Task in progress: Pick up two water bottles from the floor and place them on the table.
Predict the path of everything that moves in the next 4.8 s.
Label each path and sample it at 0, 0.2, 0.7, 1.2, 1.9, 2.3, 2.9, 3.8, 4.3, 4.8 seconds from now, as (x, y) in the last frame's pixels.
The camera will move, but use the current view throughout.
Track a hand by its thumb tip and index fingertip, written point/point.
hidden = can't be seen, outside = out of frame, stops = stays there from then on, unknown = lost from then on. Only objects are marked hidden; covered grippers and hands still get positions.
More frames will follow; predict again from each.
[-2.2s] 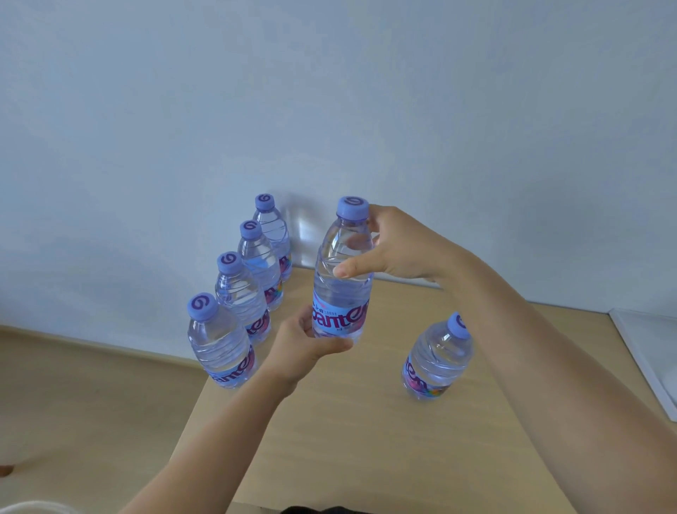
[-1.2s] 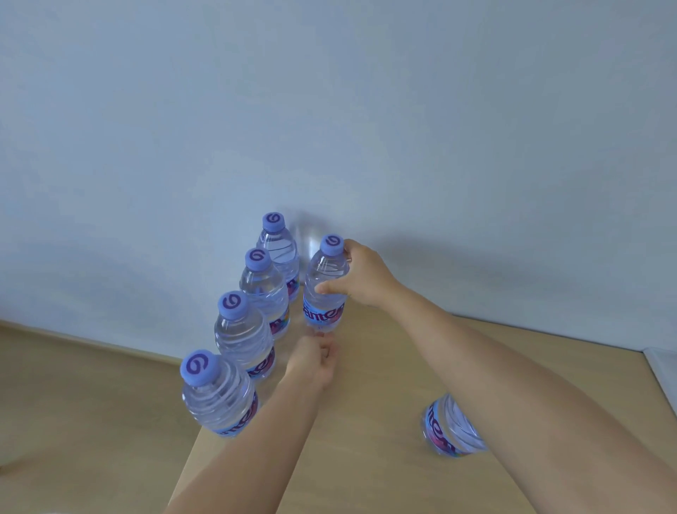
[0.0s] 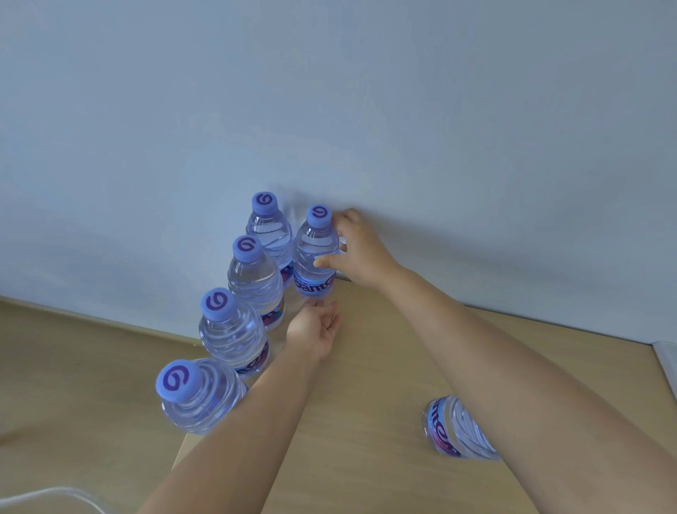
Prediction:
clear water bottle with blue cap: (460, 428) (460, 428) (460, 428) (481, 428) (501, 480) (460, 455) (396, 422) (342, 412) (325, 367) (306, 323)
left hand: (331, 314)/(312, 299) (330, 316)/(312, 299) (396, 393)/(390, 361) (437, 471)/(434, 415) (421, 501)/(419, 421) outside/(418, 451) (393, 476)/(361, 418) (353, 445)/(323, 381) (330, 408)/(308, 371) (328, 373)/(312, 346)
right hand: (316, 262)/(318, 229) (319, 270)/(330, 217) (438, 286)/(425, 268) (516, 421)/(505, 385) (491, 477)/(476, 409) (484, 481)/(451, 403) (378, 448)/(381, 355) (327, 425)/(322, 368) (308, 355)/(306, 303) (303, 323)/(307, 275)

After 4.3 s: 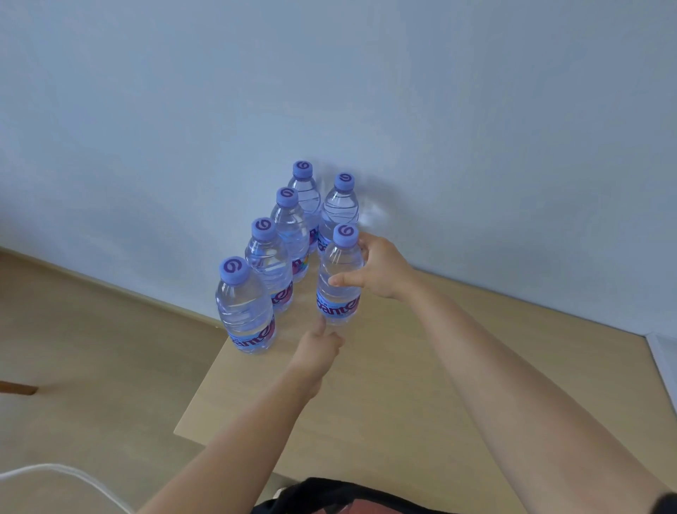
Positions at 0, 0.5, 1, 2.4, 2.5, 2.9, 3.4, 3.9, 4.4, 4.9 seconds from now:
clear water bottle with blue cap: (341, 274) (328, 253) (326, 240) (359, 296) (359, 296) hidden hidden hidden hidden hidden
left hand: (340, 340)/(323, 315) (341, 313)/(329, 298) (339, 309)/(331, 295) (526, 459)/(532, 441) outside/(587, 495) outside outside outside outside outside
right hand: (327, 280)/(329, 244) (324, 264)/(331, 231) (325, 251)/(327, 223) outside outside outside outside outside outside unknown

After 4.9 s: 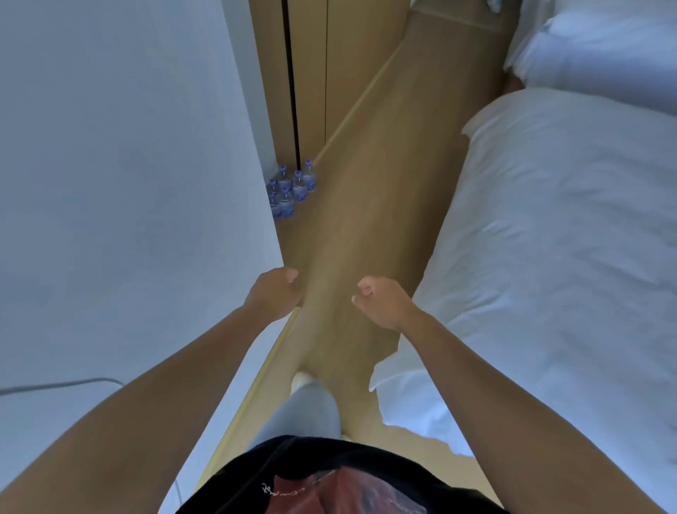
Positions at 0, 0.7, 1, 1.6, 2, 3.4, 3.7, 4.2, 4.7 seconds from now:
clear water bottle with blue cap: (299, 187) (299, 187) (299, 187) (299, 187) (299, 187) (299, 187) (300, 185) (307, 186) (305, 164)
clear water bottle with blue cap: (309, 176) (309, 176) (309, 176) (309, 176) (309, 176) (309, 176) (309, 175) (312, 175) (310, 147)
left hand: (295, 286)/(299, 278) (331, 161)/(322, 156) (325, 137)/(324, 140) (339, 110)/(325, 112) (315, 115)/(301, 121) (308, 186)/(290, 186) (309, 184)/(290, 184) (313, 184)/(298, 186) (313, 156)/(297, 163)
right hand: (354, 292)/(359, 281) (368, 154)/(368, 158) (366, 132)/(368, 136) (374, 91)/(370, 93) (344, 96)/(339, 95) (316, 177)/(307, 169) (314, 180)/(303, 170) (317, 177)/(307, 172) (318, 147)/(302, 145)

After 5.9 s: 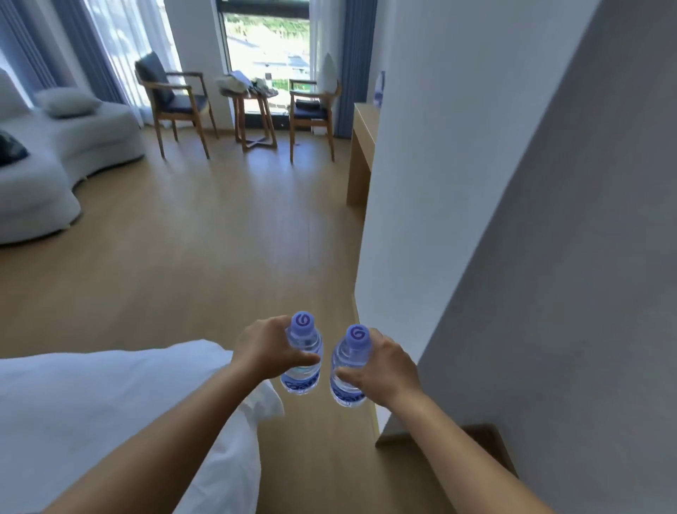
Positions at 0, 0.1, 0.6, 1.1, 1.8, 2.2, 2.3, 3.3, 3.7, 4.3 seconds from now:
clear water bottle with blue cap: (303, 354) (284, 332) (246, 270) (265, 200) (280, 149) (284, 122) (287, 119) (339, 91) (353, 87) (379, 87)
clear water bottle with blue cap: (351, 367) (335, 339) (295, 269) (296, 203) (301, 151) (305, 129) (308, 127) (352, 98) (364, 92) (389, 93)
left hand: (320, 353)/(302, 337) (302, 329)/(285, 317) (264, 264)/(246, 261) (278, 198)/(264, 197) (288, 148)/(278, 149) (292, 123)/(283, 124) (295, 121)/(286, 120) (345, 93)/(337, 92) (358, 89)/(353, 88) (383, 89)/(381, 89)
right hand: (335, 366)/(353, 342) (319, 337)/(339, 316) (281, 264)/(298, 249) (287, 198)/(297, 193) (294, 145)/(303, 145) (300, 125)/(309, 126) (302, 123)/(312, 124) (348, 94)/(354, 95) (361, 89)/(367, 90) (386, 89)/(393, 91)

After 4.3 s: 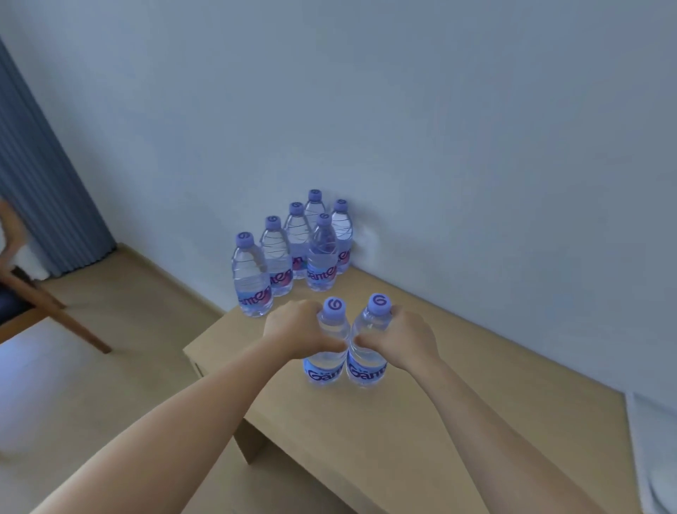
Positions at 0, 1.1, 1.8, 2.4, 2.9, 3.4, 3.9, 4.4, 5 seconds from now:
clear water bottle with blue cap: (327, 342) (375, 312) (369, 309) (368, 318) (348, 299) (313, 285) (301, 269) stops
clear water bottle with blue cap: (369, 341) (412, 322) (415, 317) stops
left hand: (344, 343)/(320, 330) (387, 317)/(381, 298) (355, 359)/(362, 319) (351, 355)/(362, 320) (322, 341)/(327, 315) (299, 328)/(300, 302) (285, 333)/(288, 316) (289, 323)/(300, 315) (293, 322)/(291, 303)
right hand: (358, 336)/(375, 327) (410, 307)/(415, 325) (358, 304)/(381, 287) (351, 312)/(372, 291) (347, 278)/(359, 269) (300, 273)/(318, 256) (286, 265)/(310, 247) stops

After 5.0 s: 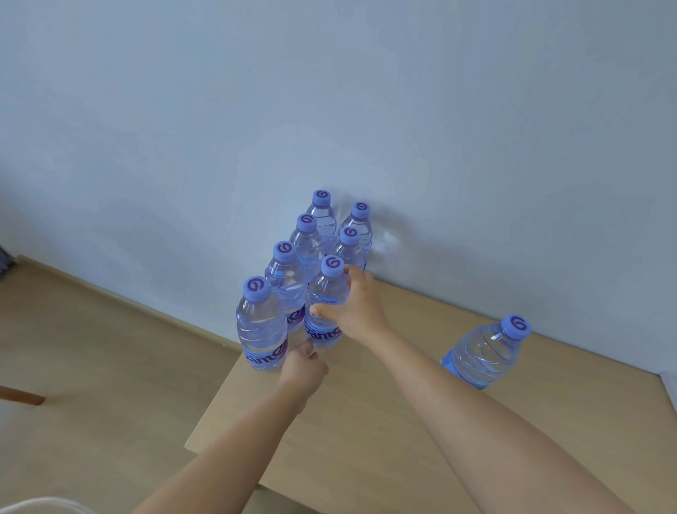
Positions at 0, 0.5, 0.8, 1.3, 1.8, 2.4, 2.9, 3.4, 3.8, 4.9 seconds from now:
clear water bottle with blue cap: (484, 354) (484, 354) (484, 354) (488, 358) (485, 361) (335, 368) (317, 360) (311, 351) (307, 344) (309, 344)
left hand: (319, 368)/(306, 338) (356, 400)/(336, 363) (421, 431)/(404, 381) (458, 423)/(440, 368) (446, 430)/(416, 372) (342, 446)/(326, 389) (317, 422)/(306, 378) (302, 410)/(304, 378) (296, 402)/(302, 367) (262, 373)/(265, 356)
right hand: (310, 305)/(336, 268) (368, 306)/(381, 278) (543, 329)/(549, 303) (481, 371)/(492, 323) (469, 362)/(484, 324) (330, 379)/(338, 321) (303, 370)/(330, 330) (305, 367)/(318, 327) (310, 355)/(318, 310) (310, 356)/(332, 298)

